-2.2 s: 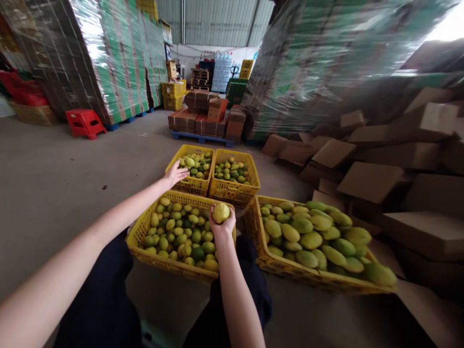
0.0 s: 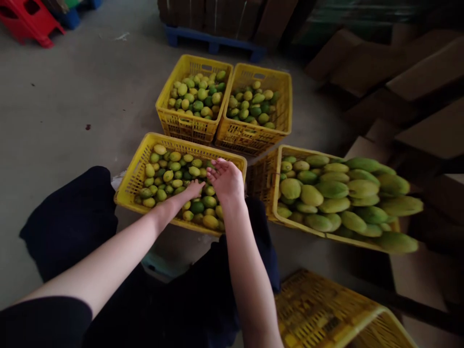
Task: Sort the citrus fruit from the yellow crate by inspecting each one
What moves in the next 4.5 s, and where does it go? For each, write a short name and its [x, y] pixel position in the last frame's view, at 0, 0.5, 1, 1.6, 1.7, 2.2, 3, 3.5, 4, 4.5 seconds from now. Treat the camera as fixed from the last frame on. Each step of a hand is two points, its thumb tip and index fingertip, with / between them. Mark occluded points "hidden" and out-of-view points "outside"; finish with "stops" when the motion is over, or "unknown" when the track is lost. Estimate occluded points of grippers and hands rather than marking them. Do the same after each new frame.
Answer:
large green lemon: hidden [205, 150] [255, 182] [232, 183] [220, 184] [194, 179] [192, 182] [191, 182] [188, 176] [189, 175]
small yellow lemon: hidden hidden hidden [193, 154] [182, 141] [175, 168] [174, 174] [172, 176] [171, 162] [169, 159]
left hand: [213, 188]/[208, 186] [203, 159]/[208, 138] unknown
right hand: [222, 162]/[220, 158] [229, 162]/[213, 159] [263, 172]/[253, 165] [240, 167]/[229, 169] [225, 166]/[215, 172] [199, 162]/[191, 168] [196, 165]/[191, 173] [193, 165]/[190, 174] [188, 168]/[188, 163] [184, 171]/[187, 164]

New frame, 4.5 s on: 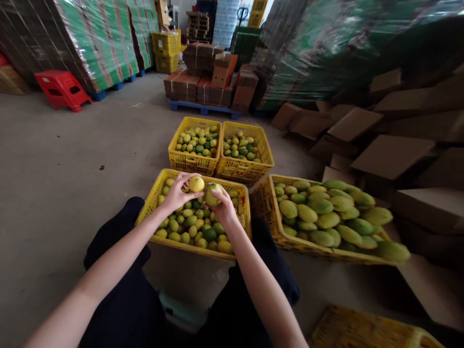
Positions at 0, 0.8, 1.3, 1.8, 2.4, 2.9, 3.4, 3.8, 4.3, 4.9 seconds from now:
large green lemon: [213, 194] [207, 189] [196, 184] [183, 189] [181, 187] [182, 184] [180, 192] [181, 187] [182, 187] [186, 185]
small yellow lemon: [196, 184] [197, 186] [197, 195] [200, 194] [199, 197] [212, 191] [220, 198] [218, 196] [216, 202] [213, 199]
left hand: [203, 195]/[200, 178] [196, 180]/[205, 179] [185, 178]/[199, 176] [181, 175]/[189, 183] [173, 172]/[184, 176] [180, 175]/[190, 172] [179, 169]/[181, 180] [179, 176]/[180, 177] [176, 176]/[178, 178] [180, 180]/[188, 175]
right hand: [211, 191]/[210, 187] [203, 190]/[205, 179] [191, 203]/[198, 185] [198, 201]/[201, 186] [193, 204]/[203, 188] [218, 186]/[208, 189] [222, 186]/[215, 191] [226, 182]/[217, 192] [223, 184]/[214, 193] [214, 191]/[211, 190]

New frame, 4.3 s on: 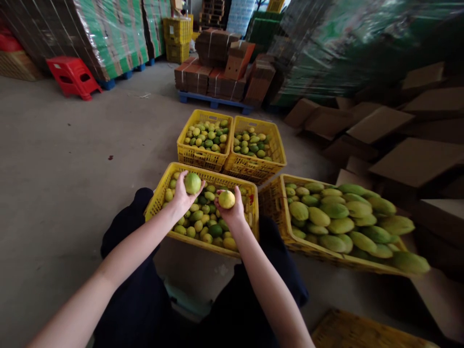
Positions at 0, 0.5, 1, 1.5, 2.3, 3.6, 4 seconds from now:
large green lemon: [192, 183] [196, 181] [196, 178] [194, 189] [160, 164] hidden hidden
small yellow lemon: [226, 199] [224, 196] [228, 198] [227, 203] [202, 204] hidden hidden
left hand: [187, 171]/[188, 173] [190, 175]/[198, 171] [192, 168]/[200, 167] [193, 165]/[197, 178] [156, 161]/[161, 152] unknown
right hand: [235, 181]/[225, 190] [224, 188]/[221, 187] [229, 184]/[227, 189] [230, 185]/[228, 197] [202, 179]/[202, 181] [252, 187]/[254, 185] [248, 186]/[251, 185]

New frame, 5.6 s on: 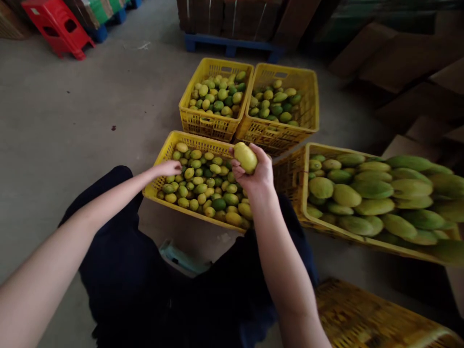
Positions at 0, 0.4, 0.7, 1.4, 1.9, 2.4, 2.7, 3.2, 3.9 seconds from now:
oblong yellow lemon: [245, 158] [272, 153] [274, 149] [240, 153] [239, 157] [230, 167] [236, 160] [237, 154] [228, 168]
green lemon: hidden hidden [194, 145] [215, 149] [216, 153] [209, 165] [211, 157] [214, 149] [203, 156]
left hand: [185, 170]/[182, 170] [178, 192]/[173, 185] [200, 154]/[201, 148] [222, 161]/[214, 138] [219, 167]/[218, 143] [210, 141]/[222, 163] [213, 149]/[207, 149] [216, 164]/[211, 140] [204, 140]/[210, 150]
right hand: [248, 142]/[241, 145] [281, 140]/[270, 140] [283, 145]/[272, 138] [232, 160]/[248, 144] [238, 167]/[237, 149] [237, 157]/[231, 161] [237, 156]/[239, 158] [228, 164]/[246, 152] [236, 154]/[228, 159]

